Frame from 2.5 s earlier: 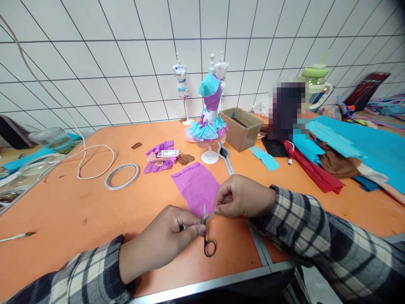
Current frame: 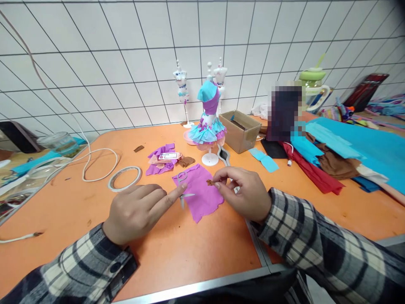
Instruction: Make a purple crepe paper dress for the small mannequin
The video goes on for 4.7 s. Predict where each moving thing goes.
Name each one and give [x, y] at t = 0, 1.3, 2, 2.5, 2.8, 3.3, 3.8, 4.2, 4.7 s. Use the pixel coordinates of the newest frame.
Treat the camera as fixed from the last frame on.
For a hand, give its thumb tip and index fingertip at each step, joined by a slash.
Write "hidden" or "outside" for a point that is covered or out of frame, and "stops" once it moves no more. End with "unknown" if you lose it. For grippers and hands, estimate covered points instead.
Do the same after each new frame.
small metal scissors: [183, 193] [183, 231] [181, 215] [171, 186] [170, 185] [182, 191] [184, 184] [180, 195] [177, 181]
small brown paper scrap: [210, 182] [192, 212] hidden hidden hidden hidden hidden hidden hidden
left hand: [165, 195]/[182, 188] [191, 221]/[193, 239] [186, 207]/[194, 219] [175, 185]/[187, 175] [177, 186]/[183, 187] [184, 189]/[186, 195] [183, 187]/[185, 191] [182, 193]/[184, 199] [177, 184]/[179, 182]
right hand: [218, 181]/[213, 182] [198, 207]/[194, 211] [262, 113]/[251, 108] [210, 164]/[210, 170] [228, 161]/[228, 167] [220, 149]/[212, 144] unknown

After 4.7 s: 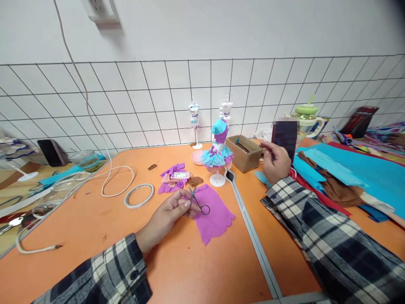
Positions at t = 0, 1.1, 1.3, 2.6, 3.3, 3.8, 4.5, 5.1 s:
small metal scissors: [195, 200] [246, 196] [243, 194] [247, 192] stops
white tape roll: [139, 195] [145, 193] [150, 193] [198, 195] [199, 202] [196, 206] [156, 191] [151, 195]
left hand: [192, 202]/[192, 200] [150, 199]/[144, 203] unknown
right hand: [264, 151]/[258, 145] [244, 199]/[243, 192] [241, 193]/[240, 185] [222, 197]/[222, 201] [208, 210]/[206, 208] [210, 217]/[207, 219] [225, 209]/[216, 209] [225, 217]/[215, 217]

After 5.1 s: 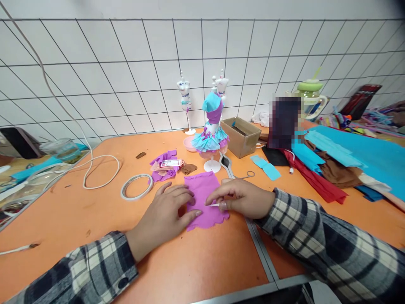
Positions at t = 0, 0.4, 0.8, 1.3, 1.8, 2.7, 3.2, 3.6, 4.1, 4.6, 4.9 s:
purple crepe paper sheet: [205, 200] [203, 190] stops
thin white tape strip: [215, 205] [212, 203] [208, 208] [206, 210] [208, 210] [208, 211] [210, 210] [212, 209] stops
left hand: [201, 213]/[198, 203] [198, 215]/[200, 197] [198, 216]/[200, 198] [191, 216]/[200, 198] [204, 211]/[201, 198] [206, 219]/[201, 197] [200, 223]/[208, 218] [204, 223]/[209, 219] [203, 223]/[204, 222] [203, 225]/[207, 219] [203, 222]/[207, 217]
right hand: [219, 205]/[208, 206] [218, 202]/[212, 198] [211, 201]/[206, 203] [214, 203]/[208, 201] [214, 206]/[207, 204] [215, 204]/[210, 204] [215, 204]/[208, 204] [217, 202]/[208, 196] [222, 201]/[211, 195] [220, 200]/[218, 188] [217, 198]/[213, 194]

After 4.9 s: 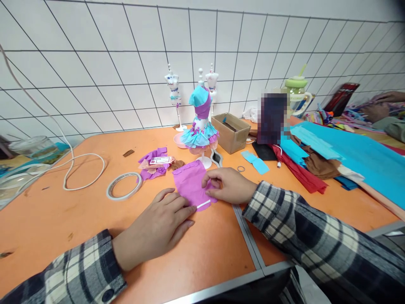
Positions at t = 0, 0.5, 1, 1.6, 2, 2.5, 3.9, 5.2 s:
purple crepe paper sheet: [193, 184] [191, 180] [188, 186] [184, 185] stops
thin white tape strip: [203, 204] [198, 204] [191, 204] [192, 200] [197, 199] [191, 202] stops
left hand: [192, 219]/[197, 214] [179, 189]/[184, 222] [187, 204]/[190, 207] [192, 203]/[193, 207] [192, 204]/[192, 207] [190, 203]/[192, 207] [190, 202]/[190, 207] [192, 205]/[185, 213]
right hand: [207, 195]/[203, 191] [204, 190]/[204, 191] [198, 198]/[201, 198] [194, 199]/[195, 199] [193, 202]/[193, 201] [194, 201]/[194, 204] [193, 201]/[191, 200] [192, 202]/[197, 203]

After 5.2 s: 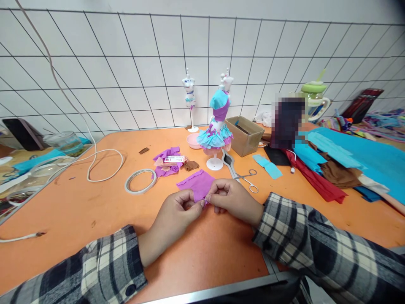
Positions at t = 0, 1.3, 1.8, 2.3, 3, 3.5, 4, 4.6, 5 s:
purple crepe paper sheet: [197, 186] [202, 189] [203, 188] [203, 192] [201, 207] [202, 204] [202, 199] [197, 193] [199, 194]
thin white tape strip: [206, 200] [204, 203] [208, 201] [212, 200] [236, 176] [248, 122] [247, 134] hidden hidden
left hand: [206, 203]/[199, 210] [205, 203]/[203, 208] [205, 204]/[204, 208] [197, 202]/[197, 203] [185, 223]/[191, 193] [176, 221]/[197, 212] [188, 236]/[199, 208] [190, 227]/[189, 207] [187, 221]/[195, 211]
right hand: [207, 200]/[211, 201] [209, 201]/[206, 202] [206, 203]/[203, 203] [220, 197]/[218, 201] [240, 173]/[241, 174] [253, 128]/[248, 125] [254, 136]/[253, 134] [213, 213]/[212, 204] [209, 221]/[207, 214]

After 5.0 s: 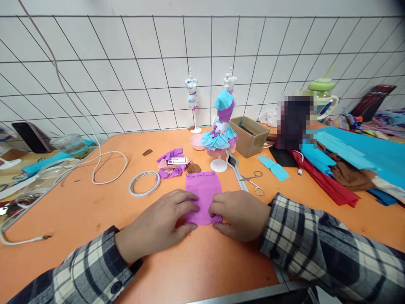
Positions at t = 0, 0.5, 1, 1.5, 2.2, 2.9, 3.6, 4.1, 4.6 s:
purple crepe paper sheet: [203, 197] [204, 194] [203, 193] [203, 192] [202, 192] [198, 193] [211, 202] [208, 194] [202, 189]
left hand: [192, 225]/[200, 215] [190, 214]/[198, 217] [199, 232]/[207, 224] [211, 245]/[208, 223] [209, 246]/[207, 219] [199, 218]/[203, 216] [193, 209]/[203, 214] [184, 204]/[192, 205] [178, 189]/[181, 174]
right hand: [214, 225]/[212, 218] [214, 216]/[213, 214] [217, 209]/[215, 213] [219, 205]/[216, 198] [229, 219]/[216, 216] [223, 214]/[218, 209] [238, 190]/[222, 186] [232, 201]/[223, 196] [226, 187]/[227, 188]

